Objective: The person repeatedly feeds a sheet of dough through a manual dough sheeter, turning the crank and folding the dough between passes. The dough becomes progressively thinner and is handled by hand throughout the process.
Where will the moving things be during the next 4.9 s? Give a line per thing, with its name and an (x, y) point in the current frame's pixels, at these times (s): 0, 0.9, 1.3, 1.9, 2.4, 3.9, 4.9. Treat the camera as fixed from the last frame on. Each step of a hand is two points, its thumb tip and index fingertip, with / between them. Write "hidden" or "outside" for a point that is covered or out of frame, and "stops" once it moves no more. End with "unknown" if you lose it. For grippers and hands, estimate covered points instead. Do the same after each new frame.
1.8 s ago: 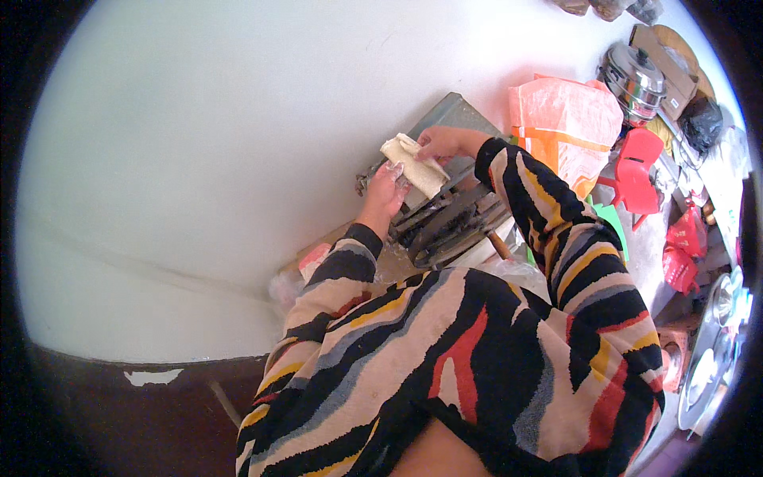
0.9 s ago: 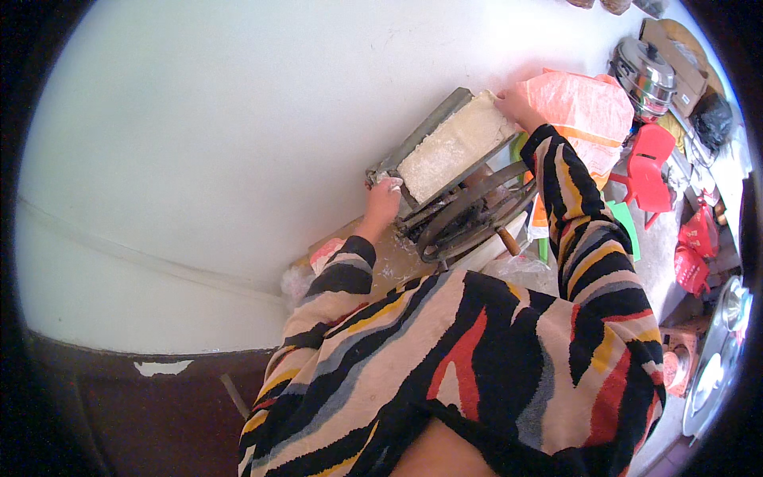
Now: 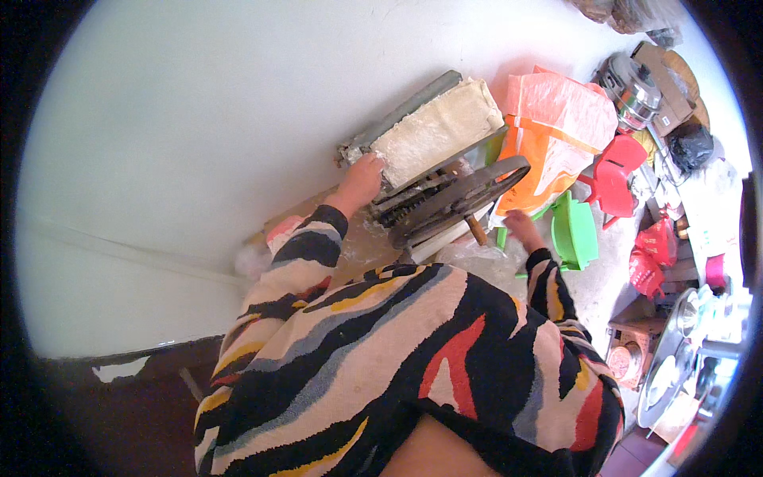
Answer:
iron crank wheel with wooden handle: (460, 202) (448, 201) (404, 204) (466, 204) (456, 196) (426, 200) (470, 201)
left hand: (378, 176)/(384, 166) (382, 170)/(393, 157) stops
right hand: (504, 218)/(504, 214) (425, 266)/(426, 261) (432, 244)/(437, 239) (512, 204)/(516, 201) (425, 264)/(430, 261) (410, 269)/(415, 266) (485, 226)/(484, 216)

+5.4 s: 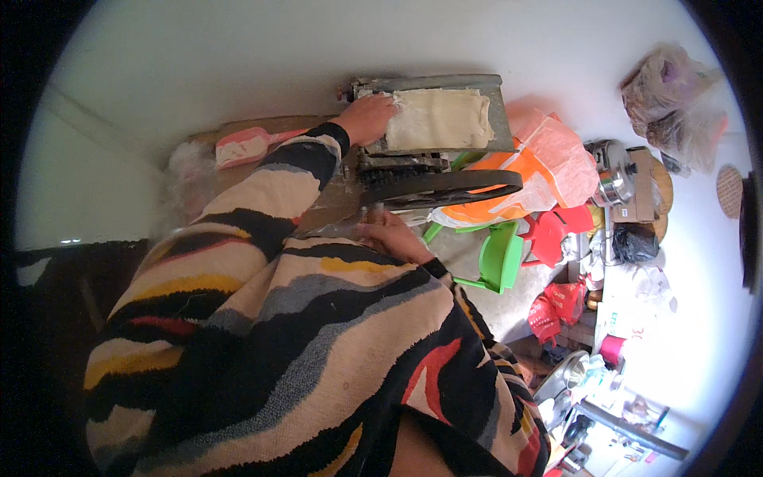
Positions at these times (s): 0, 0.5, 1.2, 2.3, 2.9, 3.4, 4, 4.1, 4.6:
right hand: (361, 228)/(366, 223) (504, 210)/(504, 204) (352, 232)/(356, 230) (400, 222)/(408, 212) (448, 220)/(450, 216) (452, 218)/(456, 212) (372, 230)/(376, 228) (407, 225)/(410, 222) (488, 211)/(490, 213)

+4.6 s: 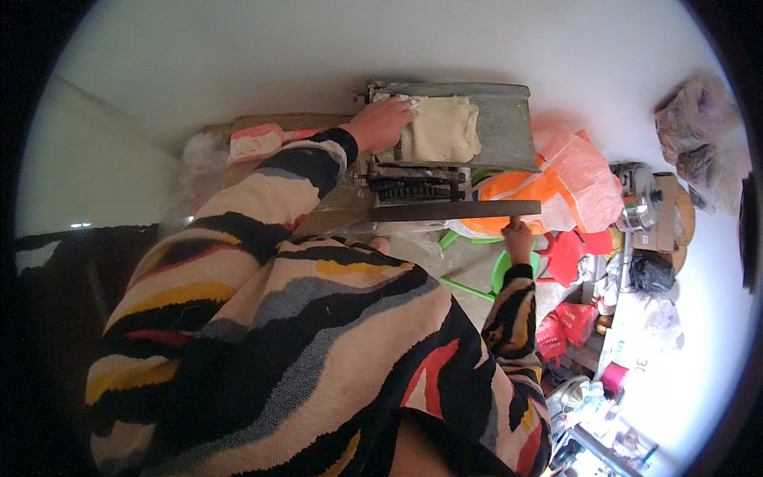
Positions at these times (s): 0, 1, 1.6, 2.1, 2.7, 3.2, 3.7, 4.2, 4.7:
pale dough sheet: (444, 129) (436, 127) (436, 128) (436, 128) (436, 128) (440, 128) (428, 117) (421, 114) (417, 113)
iron crank wheel with wooden handle: (455, 211) (453, 207) (457, 205) (460, 206) (459, 202) (466, 205) (488, 221) (488, 223) (498, 234)
left hand: (396, 126)/(408, 118) (381, 122)/(401, 109) (281, 142)/(278, 133) (286, 137)/(284, 136) (295, 103)/(298, 96) (425, 106)/(436, 102) (402, 134)/(411, 114) (394, 131)/(406, 110) (389, 131)/(399, 108)
right hand: (504, 228)/(506, 230) (495, 232)/(506, 221) (514, 227)/(528, 221) (519, 226)/(531, 223) (512, 222)/(526, 217) (510, 220)/(524, 214) (502, 232)/(516, 215) (492, 229)/(510, 210) (499, 239)/(516, 222)

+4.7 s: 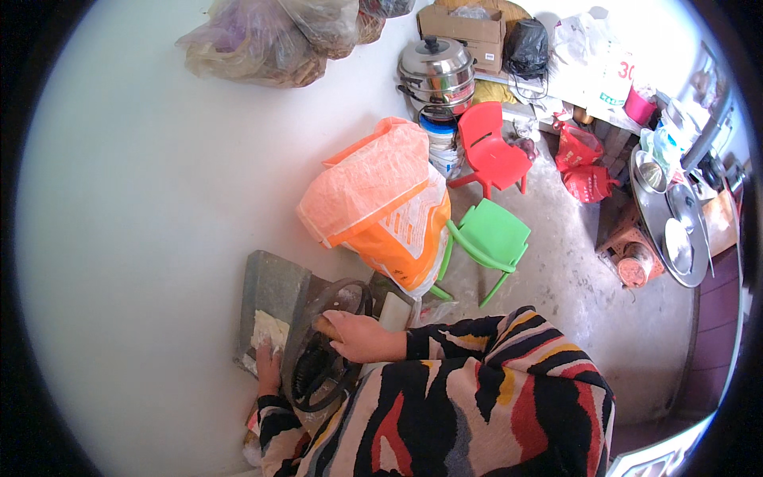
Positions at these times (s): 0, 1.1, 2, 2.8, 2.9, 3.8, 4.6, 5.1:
iron crank wheel with wooden handle: (329, 346) (326, 347) (328, 347) (329, 347) (329, 346) (337, 343) (374, 324) (341, 339)
right hand: (335, 345)/(330, 322) (339, 339)/(333, 311) (340, 336)/(334, 310) (340, 334)/(334, 307) (342, 330)/(337, 305) (385, 295)/(379, 287) (391, 340)/(389, 332) (339, 412)/(346, 408)

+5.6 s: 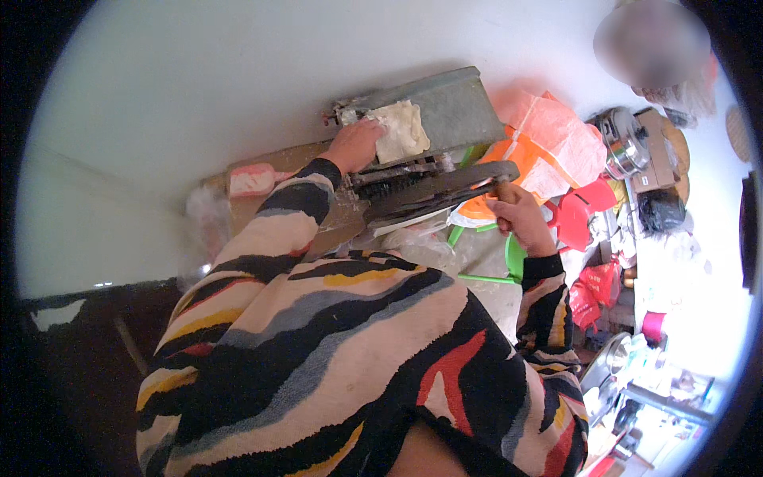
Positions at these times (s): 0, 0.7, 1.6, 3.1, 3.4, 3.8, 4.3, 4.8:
pale dough sheet: (399, 130) (396, 133) (393, 133) (388, 134) (387, 135) (388, 136) (385, 139) (382, 141)
right hand: (490, 203)/(493, 199) (375, 247)/(376, 240) (505, 199)/(510, 200) (474, 216)/(476, 210) (379, 247)/(377, 236) (412, 223)/(412, 219) (480, 208)/(484, 206) (360, 249)/(361, 242)

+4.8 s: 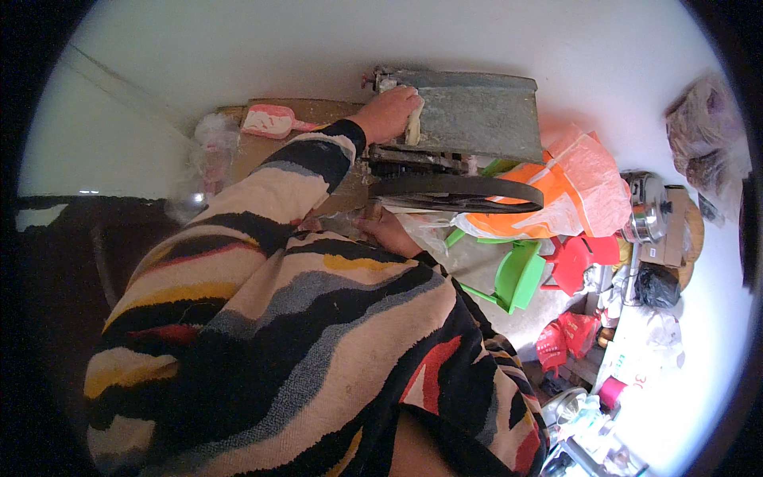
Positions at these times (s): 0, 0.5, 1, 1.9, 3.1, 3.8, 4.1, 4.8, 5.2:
left hand: (404, 115)/(416, 104) (405, 115)/(413, 108) (403, 115)/(407, 111) (403, 116)/(403, 113) (405, 117)/(402, 116) (397, 116)/(402, 114) (400, 112)/(410, 107) (335, 157)/(327, 151) (369, 150)/(370, 156)
right hand: (356, 224)/(360, 217) (498, 224)/(497, 215) (443, 225)/(450, 218) (521, 220)/(520, 215) (495, 223)/(493, 215) (363, 225)/(362, 222) (469, 218)/(451, 209) (529, 218)/(528, 219) (534, 223)/(533, 227)

